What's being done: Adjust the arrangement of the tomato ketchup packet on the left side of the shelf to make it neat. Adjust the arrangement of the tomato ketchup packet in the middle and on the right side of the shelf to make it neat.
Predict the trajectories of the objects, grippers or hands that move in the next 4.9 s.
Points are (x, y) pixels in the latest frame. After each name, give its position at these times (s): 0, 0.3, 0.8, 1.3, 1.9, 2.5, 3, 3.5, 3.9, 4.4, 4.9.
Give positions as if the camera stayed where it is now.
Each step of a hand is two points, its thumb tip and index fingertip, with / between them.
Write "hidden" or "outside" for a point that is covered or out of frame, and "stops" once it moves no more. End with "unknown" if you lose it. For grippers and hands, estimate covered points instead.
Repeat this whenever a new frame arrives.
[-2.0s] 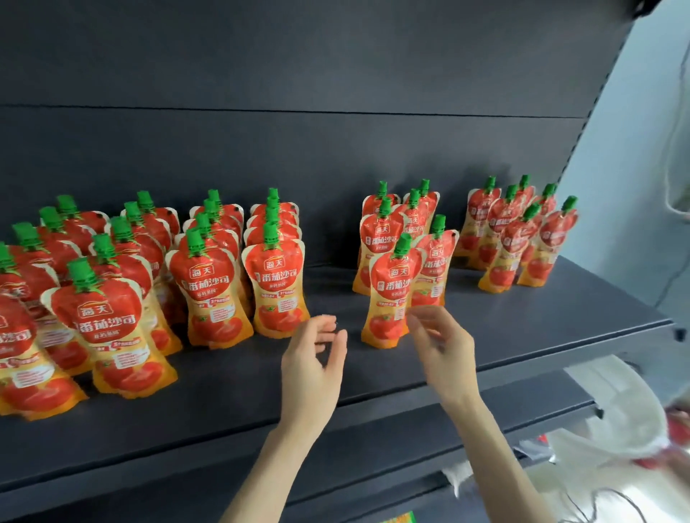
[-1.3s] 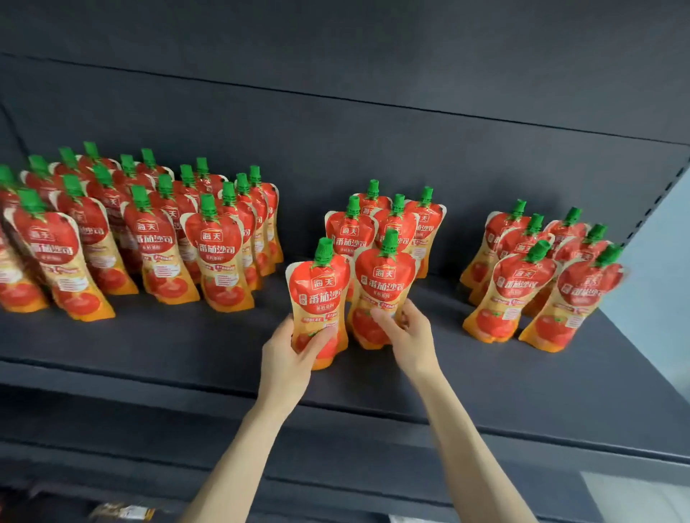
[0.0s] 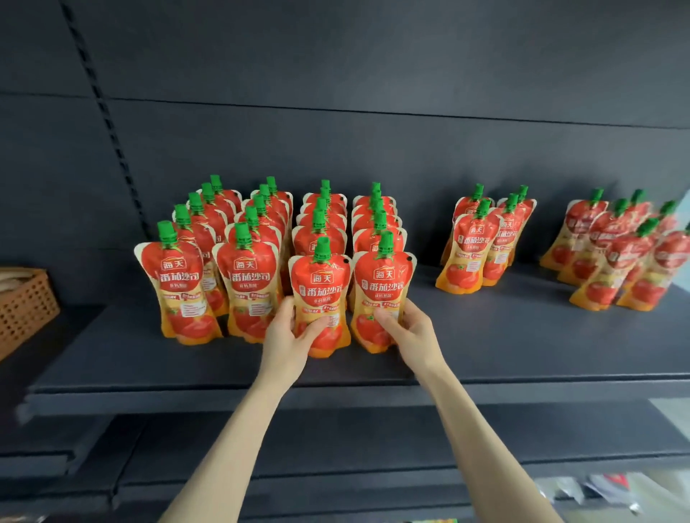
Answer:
left hand: (329, 318)/(317, 297) (328, 339)/(298, 313) (324, 329)/(295, 307) (322, 330)/(296, 310) (323, 330)/(295, 311) (323, 329)/(295, 309) (323, 328)/(296, 310) (321, 330)/(295, 315) (381, 325)/(377, 319) (483, 233)/(480, 227) (486, 174)/(482, 177)
right hand: (375, 310)/(375, 298) (371, 329)/(385, 307) (374, 324)/(390, 304) (373, 324)/(391, 303) (372, 326)/(391, 306) (371, 325)/(391, 306) (372, 326)/(391, 306) (375, 325)/(396, 304) (455, 309)/(452, 305) (528, 226)/(524, 224) (521, 181)/(519, 175)

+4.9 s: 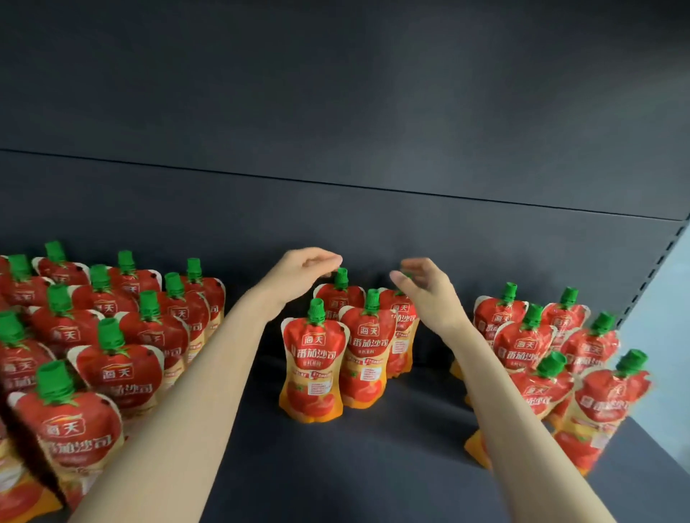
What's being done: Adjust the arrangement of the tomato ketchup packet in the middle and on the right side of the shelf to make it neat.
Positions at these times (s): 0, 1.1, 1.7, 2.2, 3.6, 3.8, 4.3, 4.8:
red ketchup pouch with green cap: (314, 364) (314, 364) (314, 364) (314, 364) (272, 363) (264, 363) (263, 351) (264, 345)
red ketchup pouch with green cap: (367, 353) (367, 353) (367, 353) (367, 353) (340, 364) (331, 364) (334, 356) (335, 349)
red ketchup pouch with green cap: (339, 301) (278, 322) (278, 325) (279, 327) (279, 294) stops
red ketchup pouch with green cap: (401, 324) (337, 306) (339, 307) (340, 307) (341, 298) stops
left hand: (342, 259)/(344, 260) (284, 260)/(292, 261) (283, 261)/(290, 262) (284, 261)/(290, 261) (288, 367)/(269, 342) (281, 378)/(259, 352) (271, 388)/(244, 366) (267, 383)/(241, 359)
right hand: (392, 270)/(400, 259) (330, 271)/(328, 277) (333, 273)/(330, 280) (332, 272)/(331, 278) (334, 365)/(342, 350) (309, 390)/(329, 368) (318, 391)/(343, 371) (320, 386)/(345, 363)

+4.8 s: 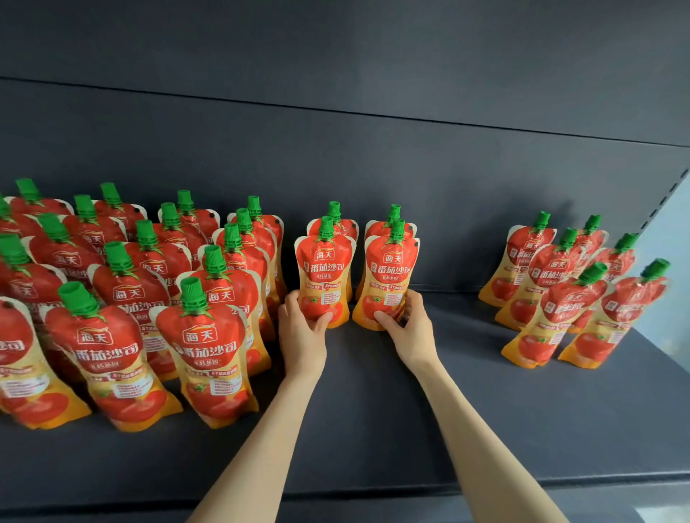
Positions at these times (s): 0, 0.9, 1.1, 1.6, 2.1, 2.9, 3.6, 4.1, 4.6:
red ketchup pouch with green cap: (325, 276) (328, 275) (328, 275) (331, 276) (330, 275) (333, 261) stops
red ketchup pouch with green cap: (387, 278) (389, 278) (390, 278) (389, 278) (391, 278) (395, 261) stops
red ketchup pouch with green cap: (555, 318) (555, 318) (555, 318) (555, 318) (555, 318) (555, 318) (534, 312) (504, 315) (439, 319)
red ketchup pouch with green cap: (616, 316) (616, 316) (616, 316) (616, 316) (616, 316) (616, 316) (616, 316) (617, 317) (555, 320)
left hand: (330, 309)/(302, 291) (341, 308)/(305, 287) (338, 304)/(305, 287) (338, 305)/(311, 286) (336, 306)/(311, 286) (331, 327)/(307, 303) (631, 297)/(594, 269) (588, 308)/(550, 285) (513, 311)/(496, 297)
right hand: (376, 310)/(394, 290) (384, 311)/(395, 292) (384, 310)/(397, 291) (385, 311)/(394, 291) (386, 311)/(395, 292) (410, 326)/(421, 308) outside/(687, 284) (613, 315)/(607, 303) (556, 309)/(546, 302)

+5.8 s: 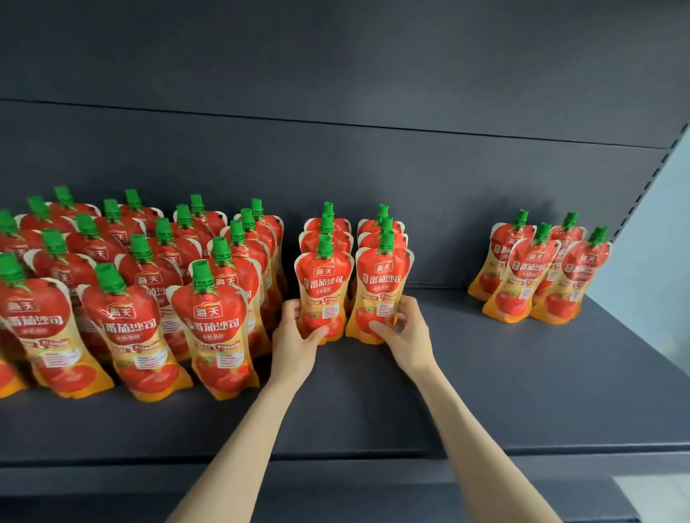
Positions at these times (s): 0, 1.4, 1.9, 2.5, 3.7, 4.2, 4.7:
red ketchup pouch with green cap: (323, 291) (322, 289) (322, 288) (322, 288) (324, 275) stops
red ketchup pouch with green cap: (381, 291) (384, 289) (383, 289) (382, 290) (388, 273) stops
red ketchup pouch with green cap: (523, 275) (523, 275) (523, 275) (523, 275) (523, 275) (530, 277) (494, 331)
red ketchup pouch with green cap: (572, 278) (572, 278) (572, 278) (572, 278) (572, 278) (582, 277) (550, 322)
left hand: (327, 324)/(309, 303) (333, 317)/(302, 296) (330, 318)/(302, 296) (329, 322)/(294, 297) (556, 245)/(525, 224) (543, 272)/(530, 261) (499, 301)/(487, 282)
right hand: (370, 321)/(386, 301) (378, 324)/(389, 305) (377, 324)/(389, 305) (377, 322)/(395, 301) (592, 251)/(596, 233) (581, 265)/(579, 257) (550, 294)/(541, 296)

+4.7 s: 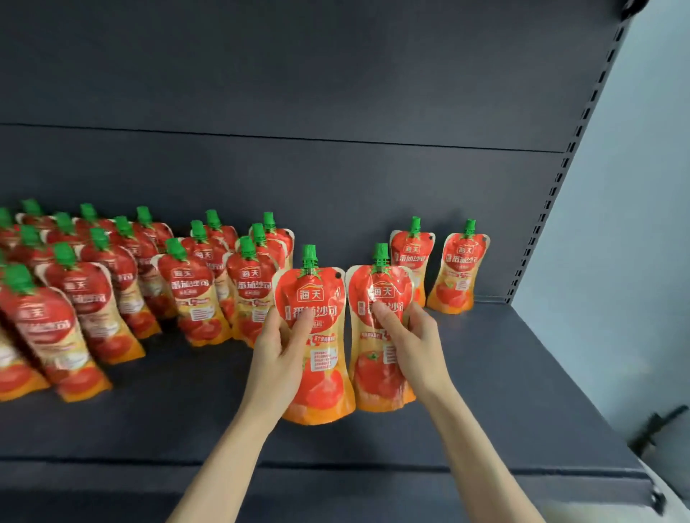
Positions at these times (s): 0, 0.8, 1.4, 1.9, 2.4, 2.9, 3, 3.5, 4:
red ketchup pouch with green cap: (314, 340) (71, 442) (128, 345) (170, 321) (175, 319) stops
red ketchup pouch with green cap: (381, 332) (157, 433) (190, 350) (223, 322) (242, 318) (239, 319) stops
left hand: (308, 308)/(309, 288) (75, 434)/(74, 395) (136, 342)/(123, 320) (176, 334)/(169, 304) (178, 351)/(159, 323) stops
right hand: (377, 302)/(370, 305) (155, 387)/(159, 375) (191, 325)/(197, 316) (212, 320)/(227, 302) (230, 355)/(252, 333) stops

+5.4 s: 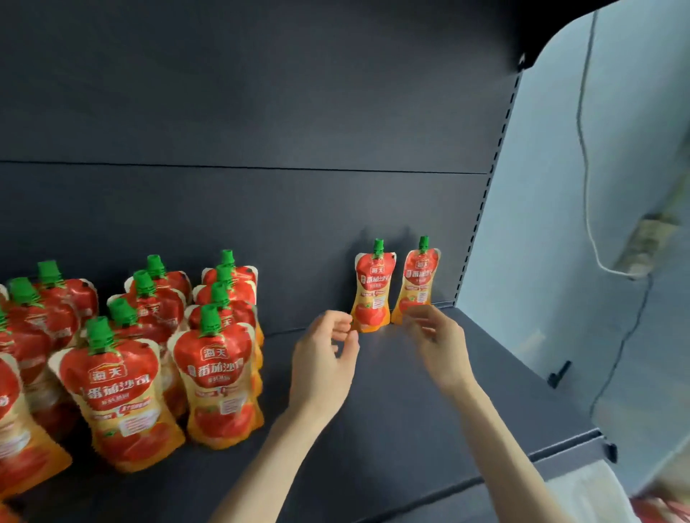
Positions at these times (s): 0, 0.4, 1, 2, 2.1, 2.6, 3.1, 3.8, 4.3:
red ketchup pouch with green cap: (373, 288) (373, 288) (381, 292) outside outside (87, 508) (119, 451) (129, 433) (134, 424)
red ketchup pouch with green cap: (417, 281) (417, 281) (420, 283) (293, 477) (267, 491) (206, 472) (212, 437) (221, 415) (225, 409)
left hand: (352, 330)/(354, 321) (388, 271)/(351, 255) (391, 289)/(382, 285) (170, 521)/(150, 474) outside/(106, 492) (76, 515)/(68, 466) outside/(82, 491) (120, 509)/(88, 466) (127, 496)/(94, 454)
right hand: (405, 320)/(399, 316) (434, 263)/(434, 247) (417, 282)/(417, 277) (291, 456)/(287, 446) (265, 469)/(263, 459) (201, 460)/(206, 450) (187, 499)/(216, 456) (207, 476)/(234, 435) (210, 465)/(236, 428)

